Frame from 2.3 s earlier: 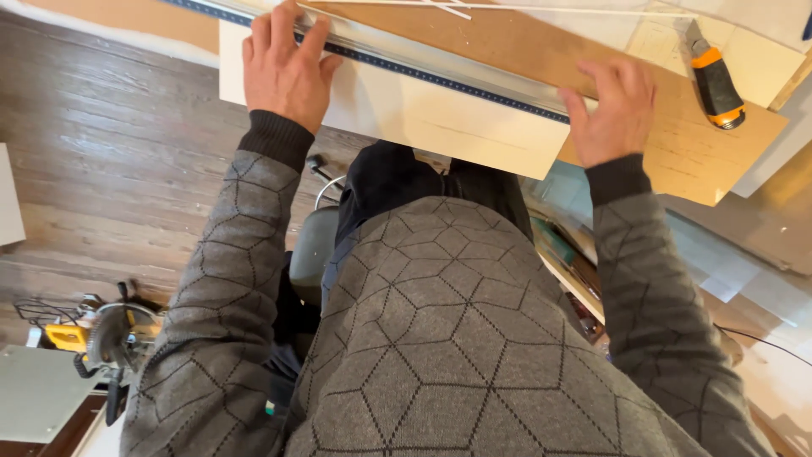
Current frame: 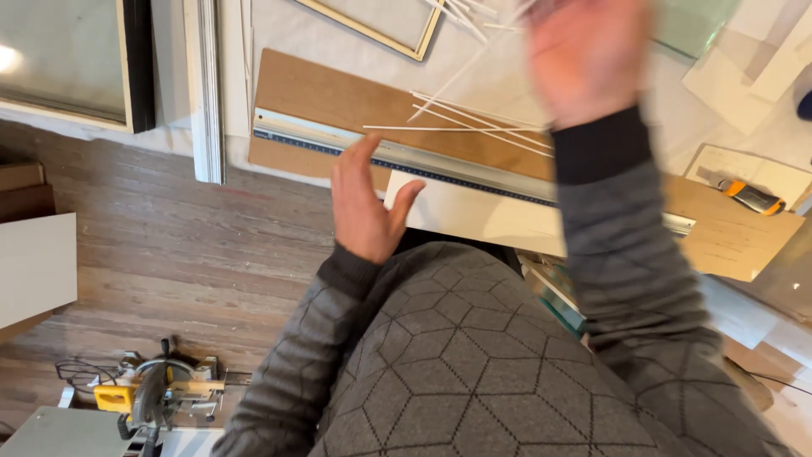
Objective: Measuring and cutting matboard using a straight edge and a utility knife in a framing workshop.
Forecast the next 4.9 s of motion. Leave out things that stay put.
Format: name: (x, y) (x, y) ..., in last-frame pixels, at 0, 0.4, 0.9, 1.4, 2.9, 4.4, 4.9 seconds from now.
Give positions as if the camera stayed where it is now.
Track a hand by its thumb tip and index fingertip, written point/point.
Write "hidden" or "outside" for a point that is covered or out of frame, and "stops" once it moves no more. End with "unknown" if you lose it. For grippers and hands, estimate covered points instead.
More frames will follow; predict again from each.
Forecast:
left hand: (422, 183)/(383, 144) (359, 223)/(343, 216) (356, 217)/(353, 213) (363, 216)/(359, 212) (295, 214)/(297, 205) (313, 218)/(315, 212) (358, 198)/(353, 188)

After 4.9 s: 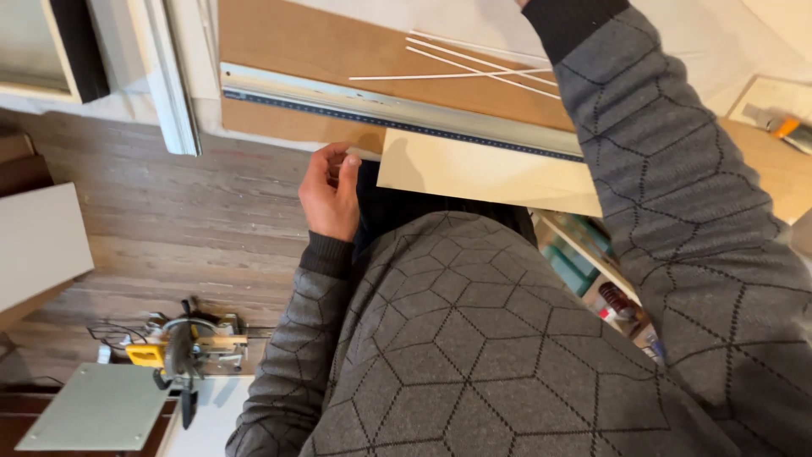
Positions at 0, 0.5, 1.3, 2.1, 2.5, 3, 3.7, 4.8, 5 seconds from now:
metal straight edge with blue scale: (472, 129) (495, 136) (479, 135) (497, 139) stops
left hand: (352, 158)/(346, 147) (391, 153)/(379, 116) (364, 150)/(362, 110) (365, 144)/(362, 102) (375, 139)/(369, 103) (378, 139)/(369, 102) (376, 139)/(366, 101) (365, 141)/(362, 108) (363, 142)/(361, 108)

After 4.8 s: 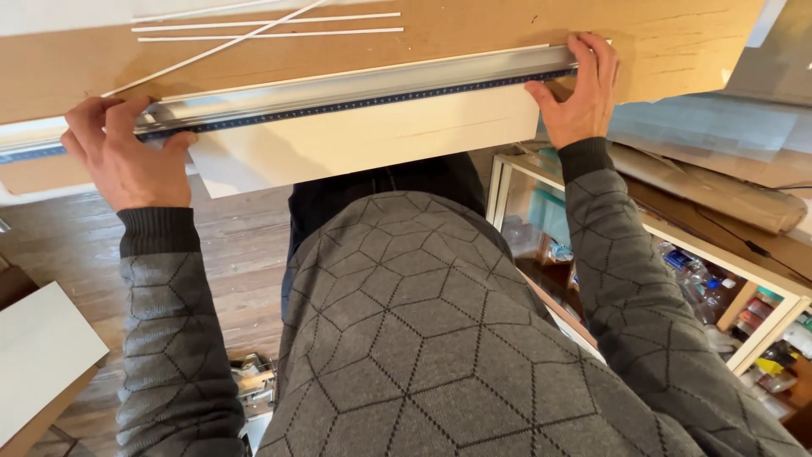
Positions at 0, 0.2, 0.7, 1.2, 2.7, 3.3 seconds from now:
left hand: (186, 148)/(153, 114) (185, 150)/(153, 115) (187, 147)/(152, 115) (189, 142)/(144, 103) (184, 147)/(160, 125) (284, 134)/(258, 97)
right hand: (533, 88)/(569, 43) (532, 87)/(569, 43) (534, 88)/(568, 46) (542, 94)/(569, 56) (536, 89)/(565, 55) (449, 104)/(455, 70)

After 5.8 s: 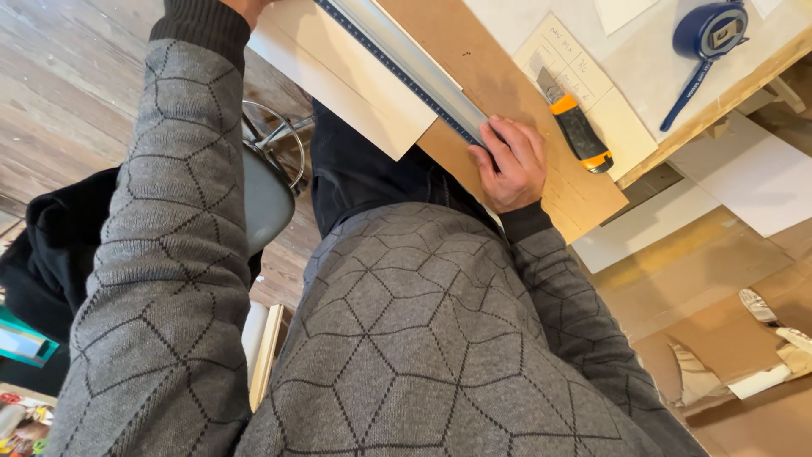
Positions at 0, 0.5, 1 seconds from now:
metal straight edge with blue scale: (349, 10) (353, 15) outside

